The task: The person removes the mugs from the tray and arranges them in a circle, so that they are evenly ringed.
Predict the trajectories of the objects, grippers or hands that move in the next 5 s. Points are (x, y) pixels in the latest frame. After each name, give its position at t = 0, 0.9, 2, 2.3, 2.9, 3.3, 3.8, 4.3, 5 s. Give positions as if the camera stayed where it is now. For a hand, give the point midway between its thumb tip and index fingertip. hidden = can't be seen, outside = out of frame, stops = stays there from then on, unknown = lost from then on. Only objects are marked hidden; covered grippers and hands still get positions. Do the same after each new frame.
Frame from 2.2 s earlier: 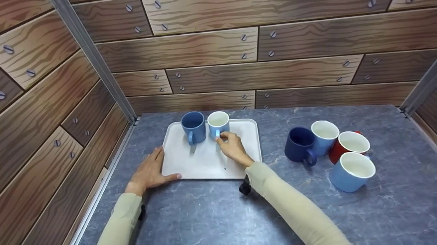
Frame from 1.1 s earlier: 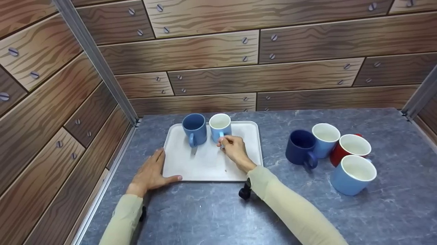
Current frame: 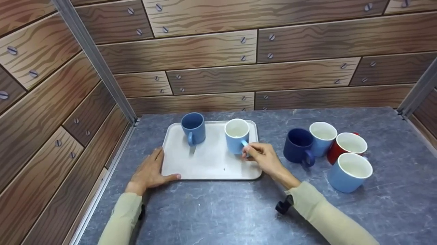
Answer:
light blue mug with white interior: (237, 135) (260, 152) (292, 166) (295, 167) (298, 166) stops
right hand: (249, 152) (276, 170) (309, 184) (312, 185) (317, 177) (320, 171) (324, 171) (290, 148) (216, 137)

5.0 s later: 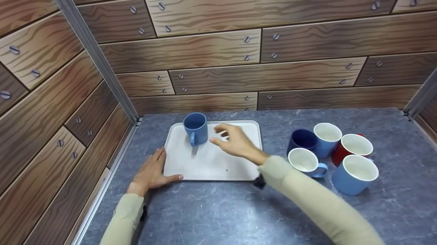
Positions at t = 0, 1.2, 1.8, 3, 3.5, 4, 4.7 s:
solid medium blue mug: (196, 129) (196, 127) (197, 126) (224, 139) (256, 152) (291, 166) (333, 176)
right hand: (219, 138) (198, 147) (198, 144) (246, 156) (284, 171) (323, 185) (364, 198)

